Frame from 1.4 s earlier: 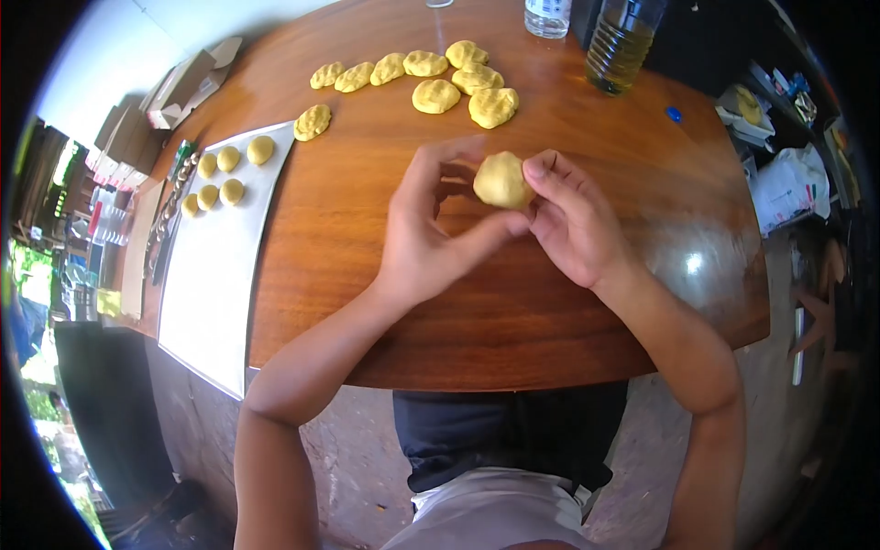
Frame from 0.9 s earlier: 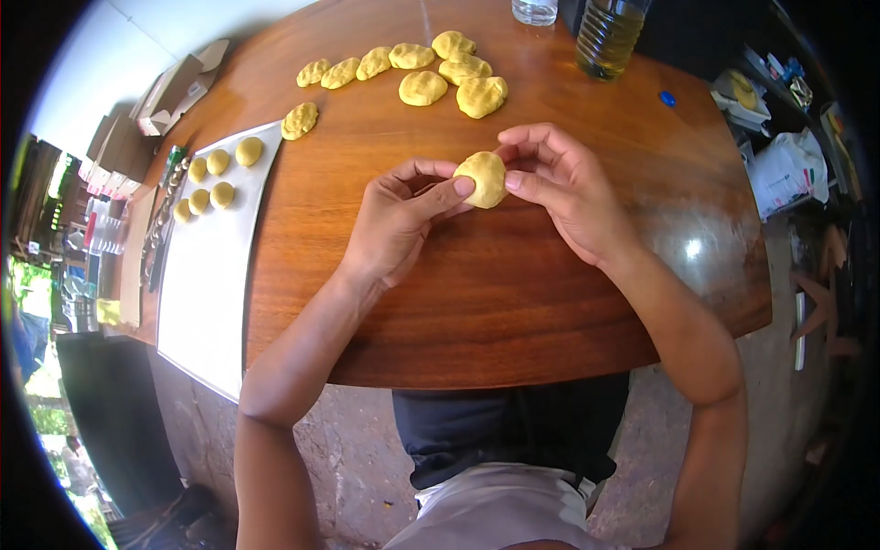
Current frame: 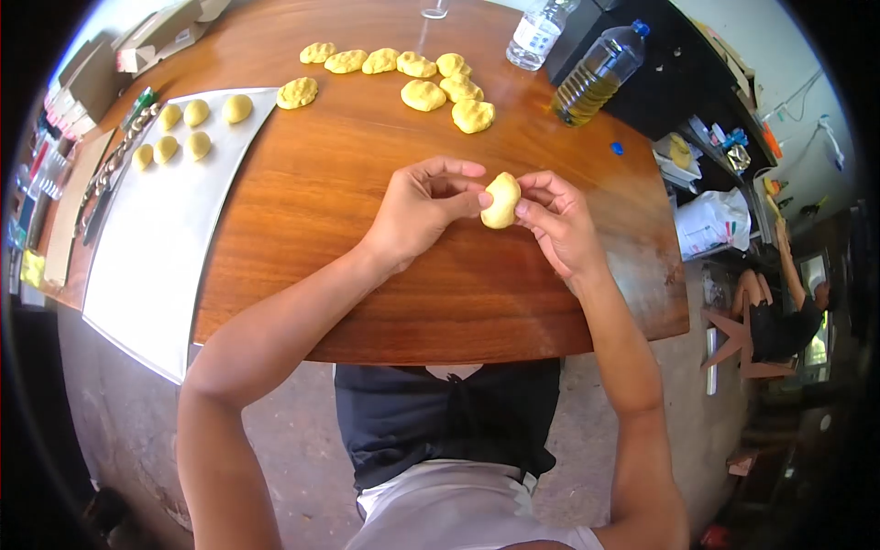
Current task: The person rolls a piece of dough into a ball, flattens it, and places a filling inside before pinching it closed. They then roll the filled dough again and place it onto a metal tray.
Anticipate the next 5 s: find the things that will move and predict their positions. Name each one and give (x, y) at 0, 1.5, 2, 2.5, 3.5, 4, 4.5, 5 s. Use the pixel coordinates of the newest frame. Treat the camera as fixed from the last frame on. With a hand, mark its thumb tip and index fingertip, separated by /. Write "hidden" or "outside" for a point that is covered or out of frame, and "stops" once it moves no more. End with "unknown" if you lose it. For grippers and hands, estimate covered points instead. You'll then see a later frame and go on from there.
yellow dough piece: (500, 201) (506, 231) (505, 233) (497, 228) (505, 231) (499, 228) (514, 241) (508, 234)
left hand: (484, 197)/(477, 172) (478, 184)/(477, 176) (504, 248)/(506, 209) (468, 198)/(466, 168) (509, 262)/(504, 215) (508, 253)/(508, 203) (524, 242)/(522, 208) (498, 250)/(518, 215)
right hand: (517, 203)/(512, 185) (542, 232)/(533, 220) (529, 215)/(509, 202) (547, 203)/(533, 200) (511, 242)/(511, 242) (527, 217)/(505, 204) (594, 277)/(588, 269) (600, 282)/(596, 278)

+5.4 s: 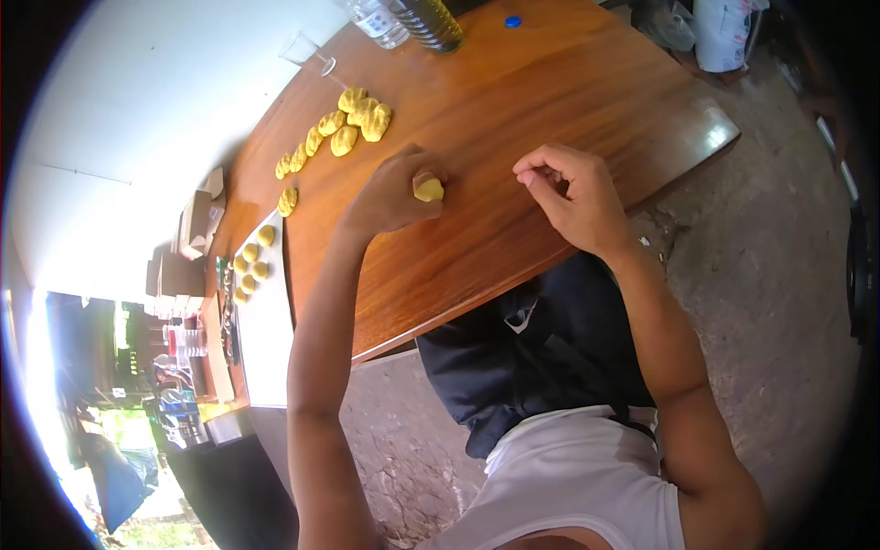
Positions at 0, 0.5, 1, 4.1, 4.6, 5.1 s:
yellow dough piece: (429, 190) (457, 177) (450, 181) hidden (461, 131) (457, 145)
left hand: (434, 205)/(442, 176) (436, 179)/(442, 141) (381, 182)/(384, 175) unknown
right hand: (526, 175)/(526, 172) (527, 173)/(528, 174) (469, 198)/(438, 201) unknown

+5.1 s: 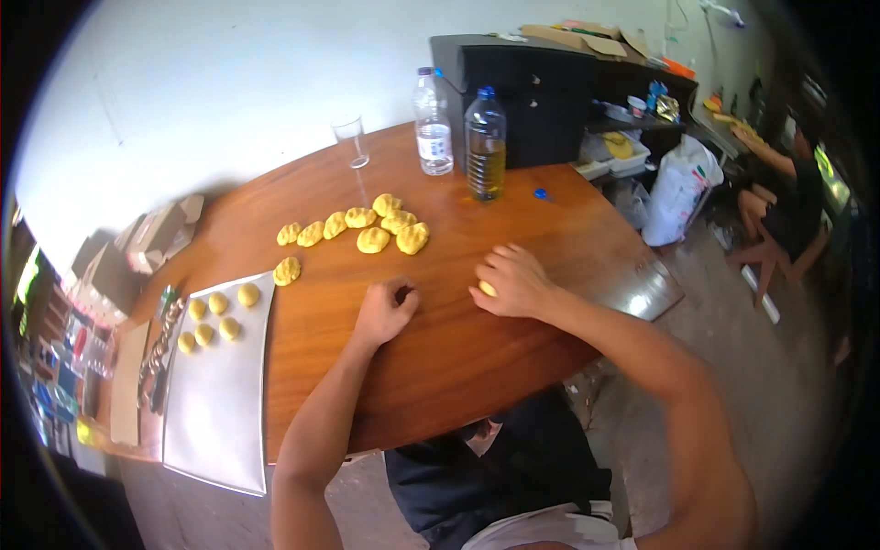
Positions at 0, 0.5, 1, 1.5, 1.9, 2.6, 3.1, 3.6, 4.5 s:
yellow dough piece: (490, 287) (483, 264) (471, 276) hidden hidden (479, 295) (477, 284) (471, 268) (477, 270)
left hand: (414, 295)/(411, 297) (410, 282)/(406, 301) (403, 288)/(408, 284) (405, 287)/(408, 281) (402, 283)/(399, 280) (401, 283)/(397, 280) stops
right hand: (480, 296)/(482, 282) (468, 270)/(477, 264) (456, 288)/(460, 276) (443, 291)/(440, 279) (437, 286)/(439, 272) (461, 302)/(465, 292) (457, 294)/(465, 284) (449, 278)/(460, 266) (458, 277)/(464, 265)

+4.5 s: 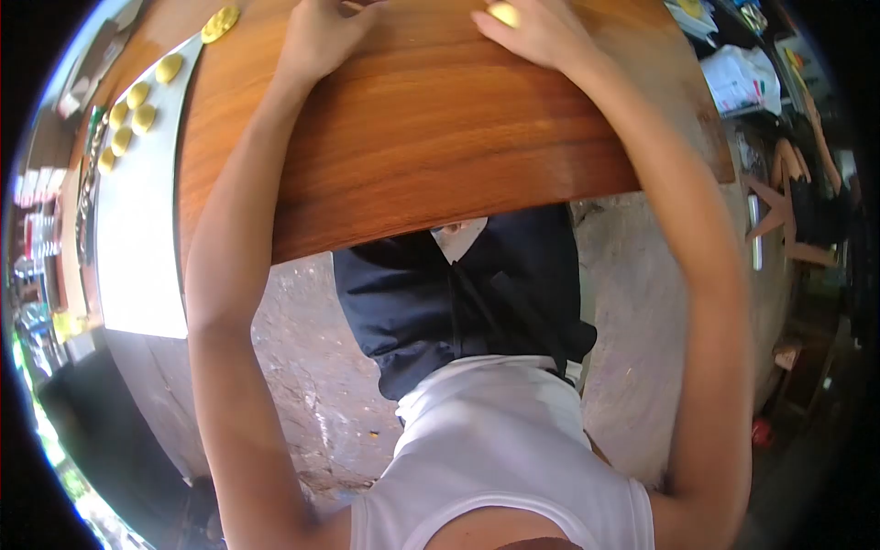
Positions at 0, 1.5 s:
right hand: (472, 15)/(485, 3) (403, 59)/(415, 36)

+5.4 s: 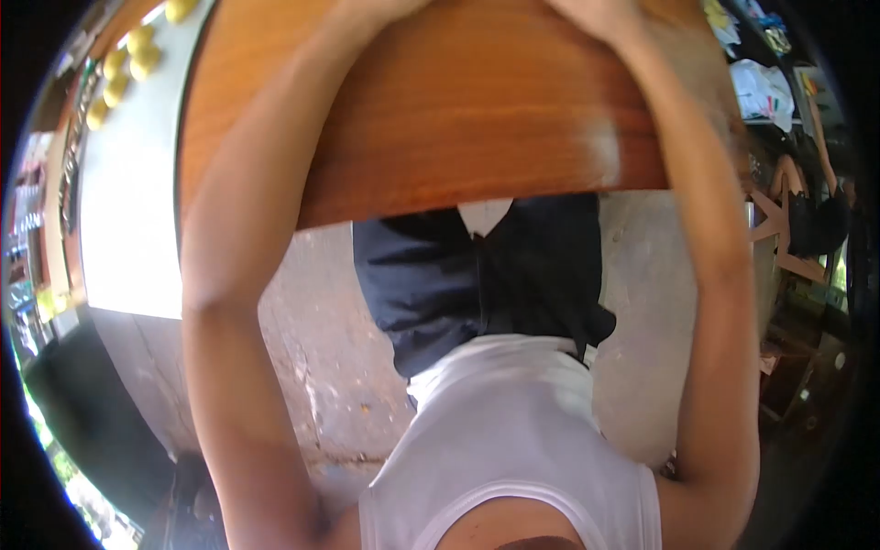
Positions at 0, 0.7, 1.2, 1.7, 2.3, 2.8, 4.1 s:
yellow dough piece: hidden (560, 40) (553, 26) (578, 35) (611, 41) (617, 23) (602, 58)

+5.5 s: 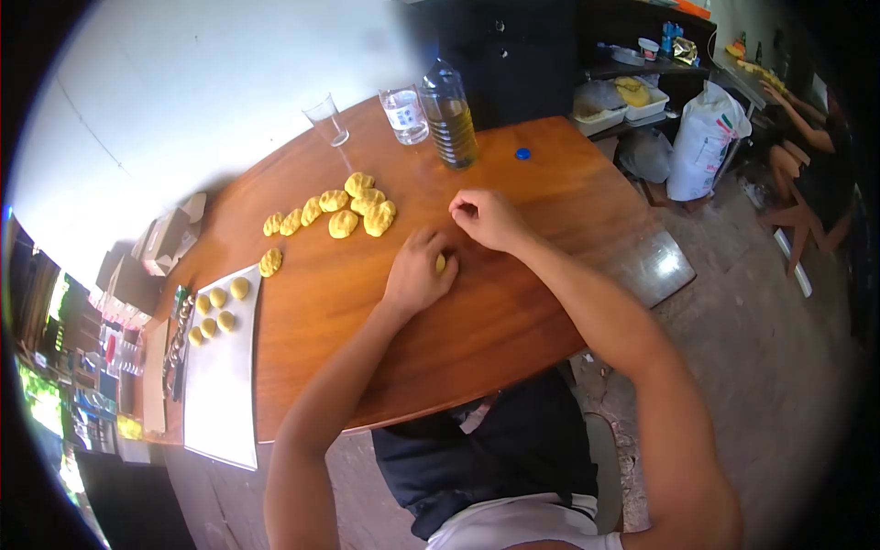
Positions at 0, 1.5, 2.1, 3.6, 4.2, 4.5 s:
yellow dough piece: (439, 263) (397, 284) (412, 271) (433, 303) (398, 310) hidden
left hand: (453, 262)/(451, 247) (411, 282)/(405, 276) (425, 268)/(416, 261) (451, 306)/(451, 293) (410, 303)/(406, 292) (437, 301)/(435, 287)

